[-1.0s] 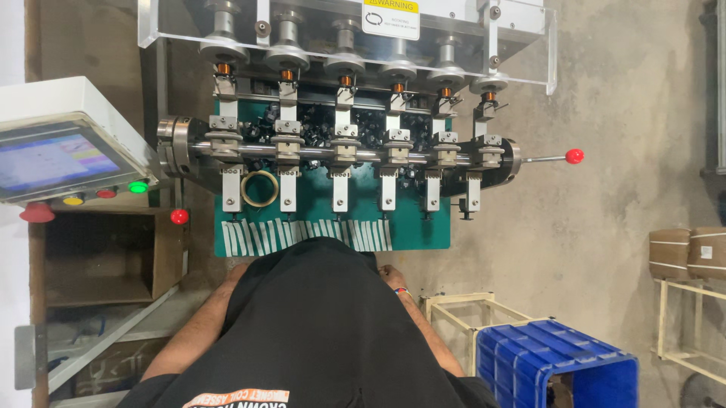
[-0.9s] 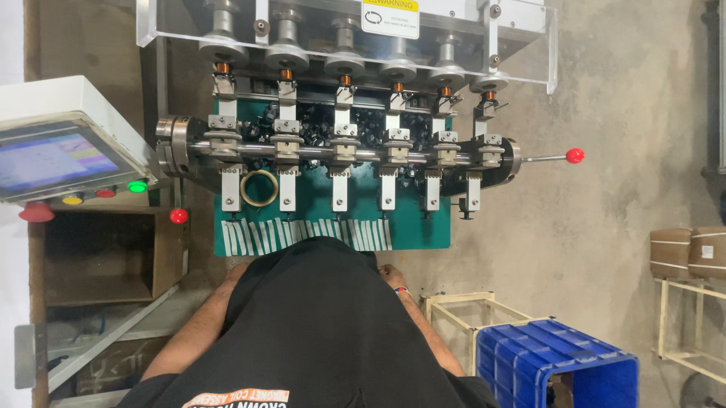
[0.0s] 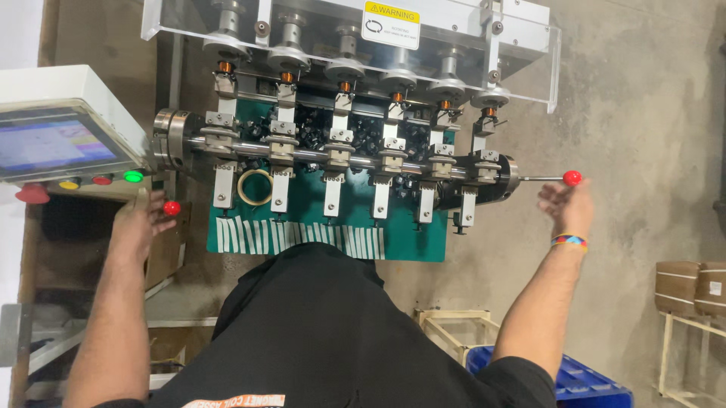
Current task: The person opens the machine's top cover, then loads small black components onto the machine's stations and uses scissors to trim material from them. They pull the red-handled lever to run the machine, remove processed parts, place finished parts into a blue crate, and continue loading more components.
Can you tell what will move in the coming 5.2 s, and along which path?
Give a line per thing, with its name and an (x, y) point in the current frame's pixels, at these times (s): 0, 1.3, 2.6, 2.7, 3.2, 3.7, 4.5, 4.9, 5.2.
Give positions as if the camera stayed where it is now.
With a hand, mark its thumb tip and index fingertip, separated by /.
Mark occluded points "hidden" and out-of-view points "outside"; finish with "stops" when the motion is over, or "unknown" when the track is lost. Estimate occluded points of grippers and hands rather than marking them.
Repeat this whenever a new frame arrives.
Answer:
black-handled scissors: hidden hidden hidden hidden (337, 248) (316, 250) (317, 252) (323, 253) (335, 250)
left hand: (148, 181)/(165, 185) (126, 168)/(168, 170) (264, 262)/(260, 266) (262, 268)/(258, 272) (247, 269)/(242, 268) (240, 270)/(238, 270) (242, 263)/(241, 262) (245, 263)/(248, 260) (257, 267)/(253, 267)
right hand: (583, 174)/(556, 176) (501, 175)/(481, 180) (427, 177)/(440, 174) (424, 186)/(435, 182) (326, 246)/(340, 232) (311, 258)/(319, 241) (311, 260)/(321, 242) (315, 259)/(325, 242) (328, 258)/(336, 239)

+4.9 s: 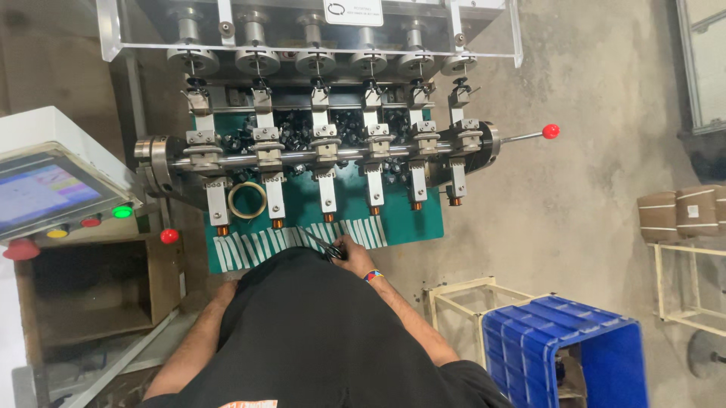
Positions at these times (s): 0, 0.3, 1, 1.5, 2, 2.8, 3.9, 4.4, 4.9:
black-handled scissors: (331, 247) (342, 242) (461, 232) (581, 115) (536, 117) (552, 123) (452, 119) (426, 120) (372, 124)
left hand: (256, 273)/(257, 270) (269, 274)/(264, 276) (329, 265)/(325, 260) (507, 161)/(499, 159) (506, 99)/(495, 99) (475, 105)/(465, 106) (401, 95)/(386, 98) (369, 97)/(359, 103) (337, 97)/(327, 102)
right hand: (324, 254)/(331, 236) (337, 250)/(341, 231) (465, 239)/(459, 227) (585, 136)/(582, 102) (541, 129)/(531, 105) (558, 135)/(554, 110) (469, 138)/(461, 104) (439, 136)/(431, 103) (382, 138)/(376, 106)

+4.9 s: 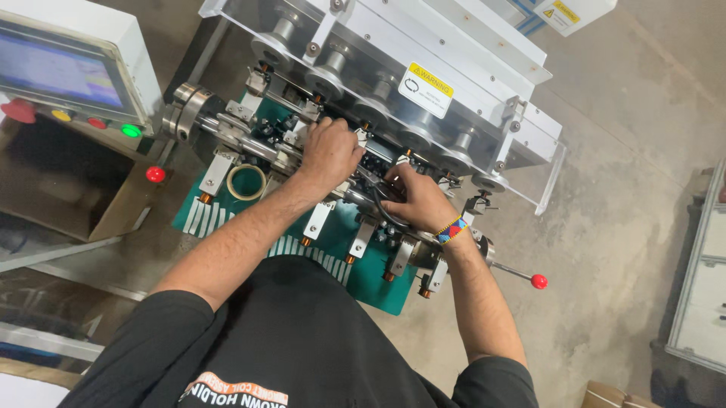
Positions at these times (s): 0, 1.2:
black-handled scissors: (379, 190) (264, 139)
left hand: (363, 151)/(353, 150) (253, 94)/(244, 89)
right hand: (380, 208)/(391, 177) (264, 157)/(284, 125)

